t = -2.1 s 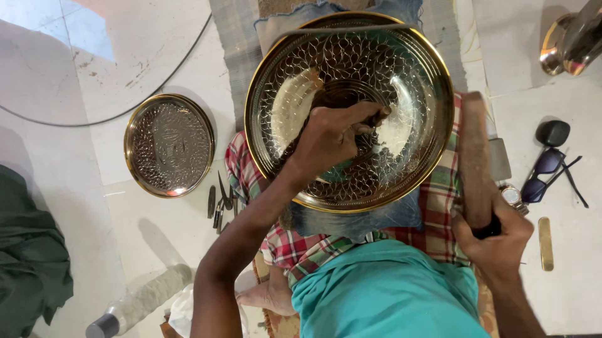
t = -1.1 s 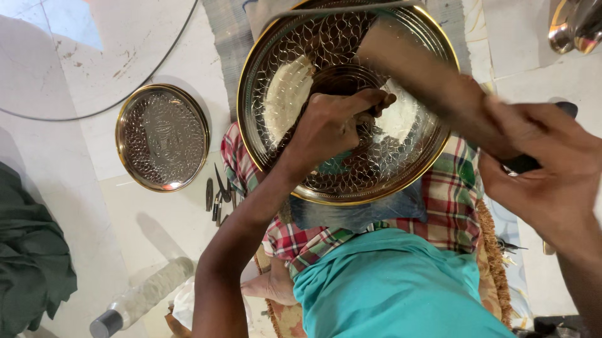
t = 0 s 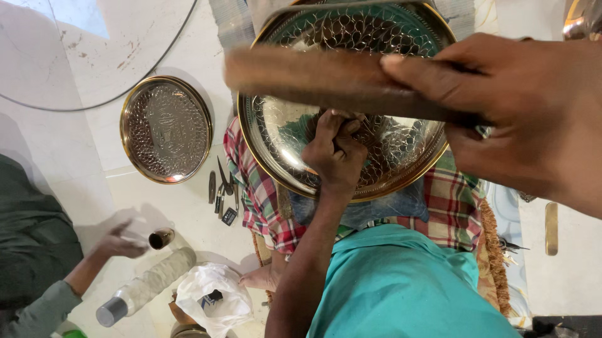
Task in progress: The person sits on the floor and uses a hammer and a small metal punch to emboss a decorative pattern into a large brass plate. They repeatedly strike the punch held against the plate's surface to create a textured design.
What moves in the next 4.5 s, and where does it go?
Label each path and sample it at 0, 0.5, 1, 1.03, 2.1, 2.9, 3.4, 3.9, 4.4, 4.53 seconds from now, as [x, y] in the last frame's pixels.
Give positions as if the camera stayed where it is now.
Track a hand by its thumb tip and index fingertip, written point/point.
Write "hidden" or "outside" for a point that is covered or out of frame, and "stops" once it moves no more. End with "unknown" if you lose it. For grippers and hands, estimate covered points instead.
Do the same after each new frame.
wooden mallet stick: [353, 83] [392, 86] [453, 130] [454, 132] [439, 12] [385, 61] [484, 102] [473, 77] [470, 164] [516, 173]
small metal punch: [362, 105] [372, 94] [383, 81] [386, 82] [374, 74] [370, 70] [368, 68] [369, 80] [401, 111] [400, 115]
left hand: [339, 122]/[343, 106] [351, 117]/[372, 96] [360, 89]/[393, 64] [358, 90]/[393, 66] [344, 98]/[372, 64] [329, 114]/[339, 91] [333, 93]/[363, 49] [337, 92]/[375, 62] [364, 106]/[407, 102] [365, 107]/[409, 107]
right hand: [461, 119]/[395, 69] [476, 124]/[447, 49] [458, 199]/[479, 135] [457, 200]/[478, 139] [492, 90]/outside [522, 99]/[402, 36] [471, 189]/[507, 118] [525, 152]/[541, 41] [455, 218]/[489, 194] [451, 221]/[483, 204]

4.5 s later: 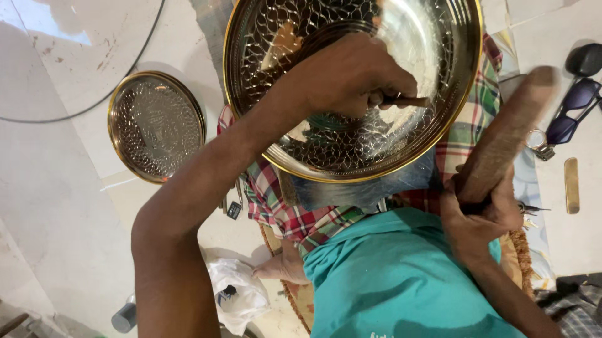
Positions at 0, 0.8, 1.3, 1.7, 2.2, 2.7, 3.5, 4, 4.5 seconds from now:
wooden mallet stick: [503, 139] [452, 138] [490, 150] [512, 153] [480, 141] [467, 137] [492, 144] [472, 143] [450, 138]
small metal punch: [404, 101] [398, 98] [382, 33] [390, 80] [384, 71] [388, 85] [387, 102] stops
left hand: [375, 97]/[411, 94] [358, 93]/[404, 91] [371, 64]/[390, 39] [369, 84]/[387, 78] [360, 80]/[391, 59] [368, 87]/[396, 75] [353, 101]/[379, 96] [353, 104]/[369, 99] [355, 100]/[376, 93]
right hand: [453, 185]/[478, 167] [442, 181]/[466, 152] [443, 196]/[451, 184] [437, 196]/[445, 193] [435, 192]/[445, 183] [440, 192]/[446, 176] [434, 183]/[445, 172] [435, 191]/[440, 177] [435, 190]/[439, 176]

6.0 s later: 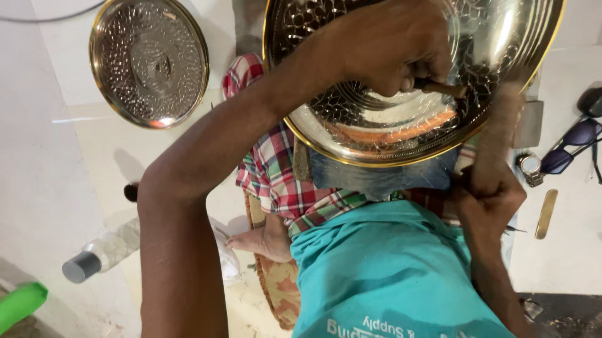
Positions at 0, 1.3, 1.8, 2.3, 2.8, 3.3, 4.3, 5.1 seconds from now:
wooden mallet stick: [497, 146] [539, 135] [496, 130] [530, 155] [525, 120] outside outside outside
small metal punch: [439, 88] [439, 81] [442, 82] [436, 75] [408, 15] outside outside outside
left hand: [406, 72]/[425, 76] [402, 72]/[421, 78] [403, 71]/[418, 76] [403, 69]/[425, 75] [387, 0]/outside outside outside outside
right hand: [459, 184]/[465, 183] [472, 186]/[480, 184] [473, 191]/[481, 176] [488, 182]/[495, 179] [522, 186]/[535, 175] [508, 178]/[520, 168] outside outside

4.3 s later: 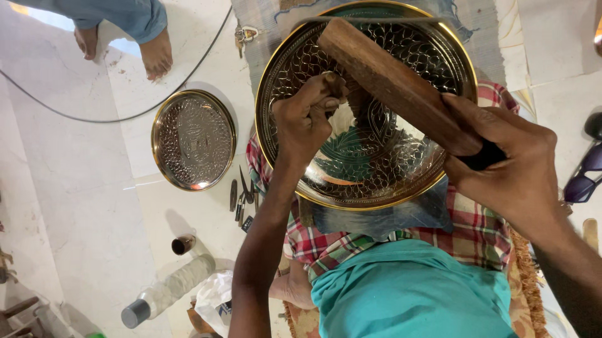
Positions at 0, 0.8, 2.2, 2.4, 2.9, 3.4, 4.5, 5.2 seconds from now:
wooden mallet stick: [409, 94] [425, 85] [409, 107] [410, 116] [404, 112] [398, 121] [401, 116] [424, 128]
small metal punch: [334, 86] [348, 93] [335, 95] [309, 101] [332, 93] [340, 104] [350, 105] [351, 110]
left hand: [322, 90]/[336, 76] [330, 94]/[352, 82] [324, 90]/[340, 93] [315, 104]/[314, 92] [322, 107]/[331, 100] [322, 111]/[340, 95] [328, 111]/[341, 112] [326, 109]/[349, 108]
right hand: [456, 160]/[453, 95] [459, 155]/[466, 93] [438, 169]/[449, 117] [438, 176]/[448, 127] [433, 176]/[440, 126] [425, 181]/[432, 135] [429, 177]/[440, 127] [412, 187]/[429, 134]

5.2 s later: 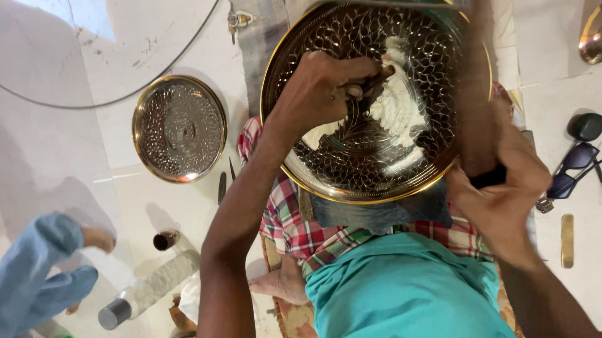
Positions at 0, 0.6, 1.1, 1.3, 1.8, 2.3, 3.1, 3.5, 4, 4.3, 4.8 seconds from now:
wooden mallet stick: [477, 94] [481, 170] [439, 164] [432, 144] [470, 85] [438, 93] [459, 66] [485, 91] [430, 172] [454, 158] [427, 102]
small metal punch: [378, 79] [384, 109] [384, 107] [374, 98] [342, 60] [364, 67] [370, 77] [375, 88] [379, 121] [333, 67] [341, 83]
left hand: [348, 78]/[377, 76] [356, 97]/[389, 99] [347, 91]/[388, 96] [339, 92]/[383, 88] [339, 62]/[353, 50] [342, 79]/[370, 53] [336, 81]/[370, 66] [340, 89]/[379, 81] [352, 104]/[381, 111] [332, 78]/[339, 58] [325, 89]/[344, 68]
right hand: [453, 165]/[484, 101] [447, 218]/[476, 184] [447, 212]/[474, 174] [447, 201]/[475, 159] [476, 164]/[501, 100] [462, 163]/[476, 103] [474, 133]/[476, 74] [465, 175]/[474, 126] [428, 219]/[454, 182] [438, 215]/[469, 174] [458, 164]/[466, 106]

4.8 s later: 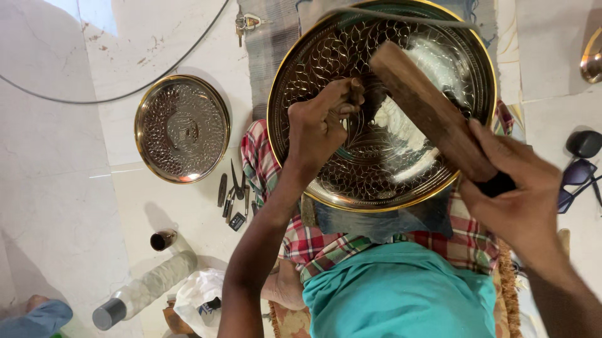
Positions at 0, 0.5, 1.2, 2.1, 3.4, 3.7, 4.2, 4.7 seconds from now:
wooden mallet stick: [439, 117] [401, 85] [385, 83] [370, 90] [361, 101] [358, 90] [374, 78] [365, 112]
small metal punch: [354, 94] [340, 103] [339, 111] [340, 122] [332, 131] [338, 124] [341, 128] [335, 138]
left hand: [337, 99]/[358, 80] [328, 113]/[343, 74] [333, 112]/[348, 92] [336, 121]/[345, 106] [327, 128]/[342, 113] [324, 131]/[338, 107] [323, 138]/[342, 117] [327, 140]/[342, 116]
right hand: [468, 180]/[479, 123] [490, 133]/[444, 61] [475, 123]/[420, 41] [459, 124]/[398, 47] [453, 139]/[379, 66] [439, 136]/[386, 48] [452, 144]/[393, 69] [441, 155]/[385, 88]

